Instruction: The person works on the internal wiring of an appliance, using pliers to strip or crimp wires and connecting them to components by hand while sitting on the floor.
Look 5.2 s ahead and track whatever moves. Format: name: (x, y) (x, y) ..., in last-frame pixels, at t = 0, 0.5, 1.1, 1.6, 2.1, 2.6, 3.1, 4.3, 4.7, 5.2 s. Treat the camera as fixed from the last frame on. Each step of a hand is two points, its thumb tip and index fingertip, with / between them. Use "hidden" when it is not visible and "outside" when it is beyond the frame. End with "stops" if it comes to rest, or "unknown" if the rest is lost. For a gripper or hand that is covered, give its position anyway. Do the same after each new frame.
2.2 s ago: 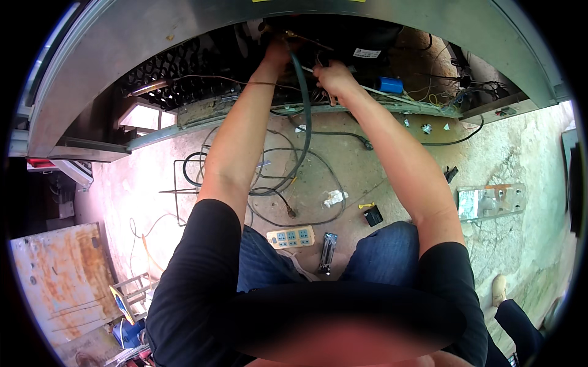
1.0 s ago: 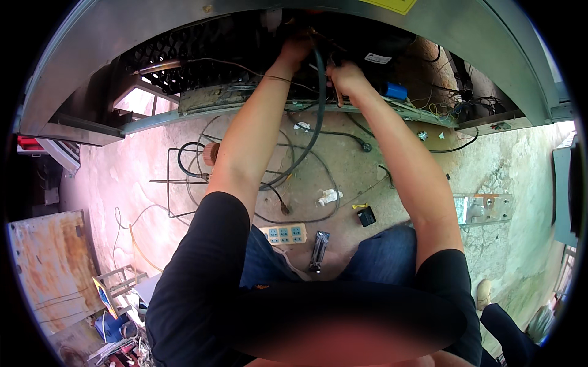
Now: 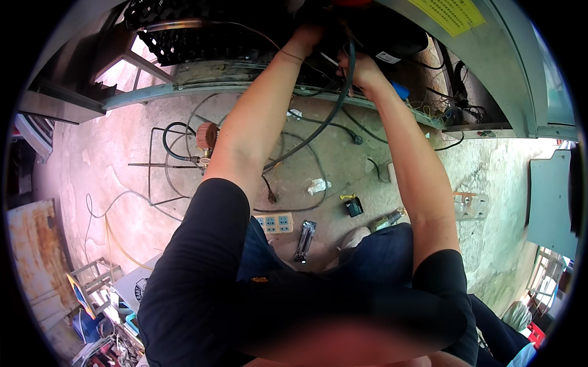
pliers with black and orange handles: (345, 72) (344, 78) (349, 77) (346, 76) (336, 72) (338, 67) (337, 70) (367, 75) (371, 107) (373, 117)
wires with blue connectors: hidden hidden hidden hidden hidden hidden hidden (311, 64) (333, 79) (340, 93)
left hand: (333, 26)/(335, 24) (324, 26)/(328, 25) (320, 21)/(324, 13) (325, 30)/(330, 27) (328, 29)/(331, 27) (328, 28)/(330, 27) (324, 28)/(325, 28) (312, 38)/(313, 39) (310, 109)/(303, 92) (333, 102)/(319, 93)
right hand: (338, 62)/(336, 64) (335, 64)/(337, 72) (342, 63)/(340, 61) (338, 63)/(336, 60) (329, 55)/(328, 58) (329, 56)/(326, 59) (330, 56)/(328, 62) (371, 89)/(368, 82) (384, 134)/(385, 117) (397, 134)/(395, 126)

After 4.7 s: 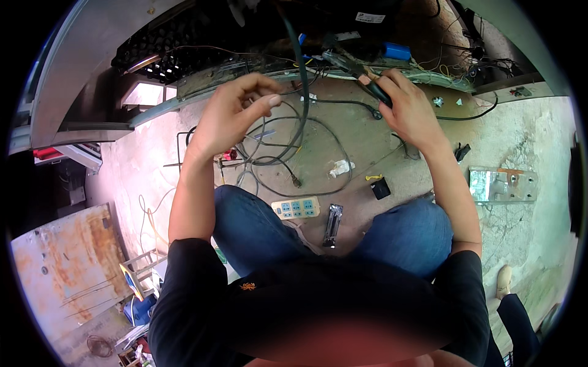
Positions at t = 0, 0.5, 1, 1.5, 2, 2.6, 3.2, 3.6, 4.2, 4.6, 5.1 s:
pliers with black and orange handles: (360, 74) (354, 85) (382, 129) (362, 122) (378, 156) stops
small black relay: hidden (308, 82) (305, 92) (308, 95) (307, 93) (310, 87) (313, 88) (311, 89) hidden hidden hidden
wires with blue connectors: (310, 55) (317, 67) (319, 67) (317, 68) (318, 65) (312, 65) (315, 65) (313, 63) hidden hidden hidden
short gray wire piece: hidden hidden hidden hidden hidden hidden hidden hidden hidden (369, 164) (376, 249)
left hand: (278, 92)/(274, 77) (307, 79)/(297, 73) (308, 100)/(296, 88) (310, 103)/(301, 92) (309, 98)/(302, 89) (311, 94)/(304, 88) (319, 100)/(304, 87) (310, 95)/(310, 86) (301, 82)/(308, 81) (299, 76)/(306, 79) (293, 70)/(302, 74)
right hand: (385, 103)/(379, 83) (393, 100)/(387, 91) (400, 151)/(391, 134) (376, 147)/(371, 139) (371, 132)/(370, 125) (326, 83)/(321, 75) (329, 88)/(323, 80) (328, 86)/(320, 74) (376, 107)/(375, 100) (381, 151)/(383, 149) (421, 175)/(422, 172)

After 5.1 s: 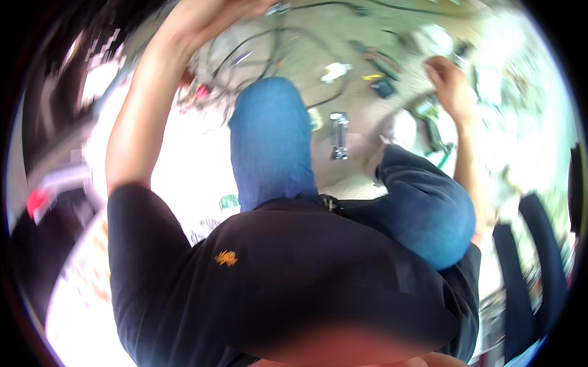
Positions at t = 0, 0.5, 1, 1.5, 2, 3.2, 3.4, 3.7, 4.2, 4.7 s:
short gray wire piece: (397, 155) (403, 216) (396, 205) (400, 211) (401, 211) (401, 211) (401, 211) (401, 211) hidden hidden
small blue screwdriver: hidden hidden hidden hidden hidden hidden hidden hidden (455, 222) (443, 179)
right hand: (430, 69)/(429, 67) (383, 198)/(383, 197) (399, 178)/(399, 176) (403, 195)/(403, 193) (443, 221)/(443, 217) (446, 211)/(446, 209) (449, 212)/(449, 209) (446, 205)/(446, 204) (474, 226)/(475, 224) (406, 36)/(415, 35)

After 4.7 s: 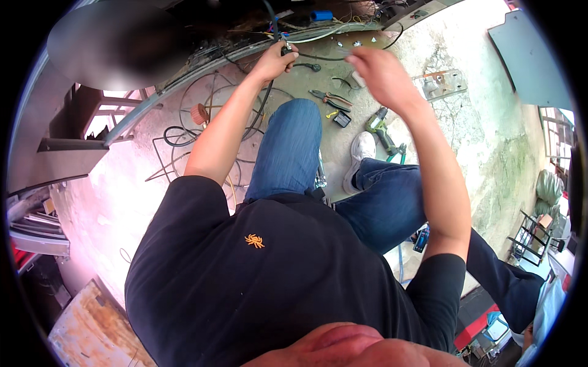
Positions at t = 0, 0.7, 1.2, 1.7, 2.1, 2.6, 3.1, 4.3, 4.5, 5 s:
small black relay: (286, 50) (288, 53) (290, 55) (292, 56) (283, 57) (360, 120) hidden hidden hidden hidden
wires with blue connectors: (282, 36) (285, 38) (286, 40) (288, 40) (283, 30) (278, 18) (272, 7) (266, 12) (262, 14) (305, 14)
small blue screwdriver: (405, 166) (296, 55) (296, 57) (296, 58) (302, 55) (359, 115) hidden hidden hidden hidden
left hand: (298, 55)/(297, 52) (297, 62)/(296, 56) (295, 63)/(294, 56) (295, 62)/(293, 56) (290, 62)/(289, 58) (363, 120)/(362, 125) (350, 120)/(348, 121) (235, 43)/(234, 38) (243, 54)/(241, 52) (295, 17)/(292, 7)
right hand: (354, 60)/(356, 61) (300, 56)/(308, 58) (304, 61)/(306, 62) (303, 62)/(305, 63) (314, 58)/(319, 57) (357, 129)/(358, 112) (398, 190)/(403, 191) (270, 16)/(267, 10) (260, 19)/(256, 13) (295, 22)/(290, 18)

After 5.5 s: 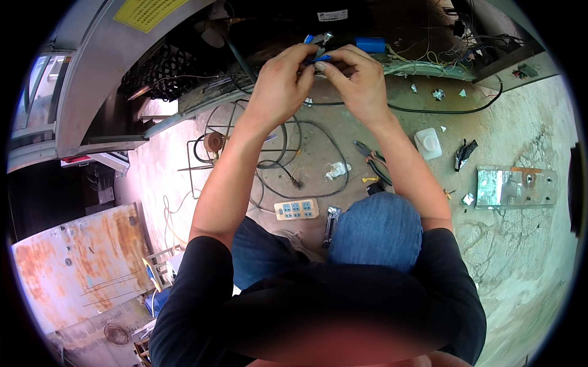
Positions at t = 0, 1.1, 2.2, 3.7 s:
wires with blue connectors: (322, 56) (297, 68) (293, 78) (299, 81)
left hand: (313, 65)/(313, 54) (296, 71)/(296, 61) (296, 80)/(299, 72) (305, 85)/(308, 77)
right hand: (322, 66)/(324, 59) (336, 58)/(327, 48) (314, 82)/(311, 69) (315, 84)/(312, 72)

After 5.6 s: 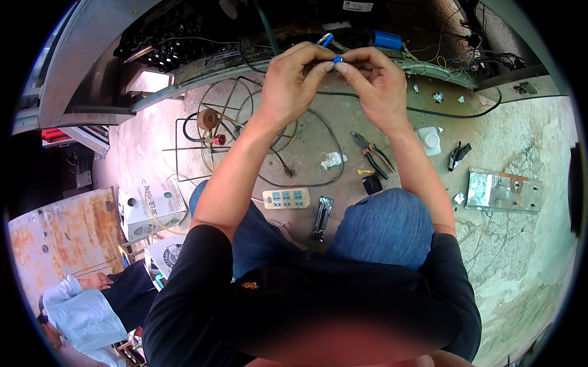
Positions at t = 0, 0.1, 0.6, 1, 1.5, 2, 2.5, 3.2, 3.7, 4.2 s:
pliers with black and orange handles: (370, 150) (370, 150) (370, 150) (370, 150) (370, 150) (370, 150) (370, 150) (370, 143) (346, 107) (340, 105)
wires with blue connectors: (337, 60) (339, 59) (339, 51) (330, 46) (316, 39) (315, 61) stops
left hand: (329, 64)/(332, 59) (330, 65)/(333, 59) (336, 53)/(337, 48) (331, 48)/(336, 44) (319, 45)/(319, 38) (315, 45)/(318, 41) (321, 60)/(326, 54) stops
right hand: (340, 66)/(343, 60) (341, 67)/(343, 61) (356, 55)/(354, 47) (437, 121)/(438, 118) (416, 241)/(424, 243) (399, 206)/(409, 198) (375, 169)/(380, 161) (375, 161)/(378, 162) (365, 145)/(354, 157) (358, 127)/(352, 146)

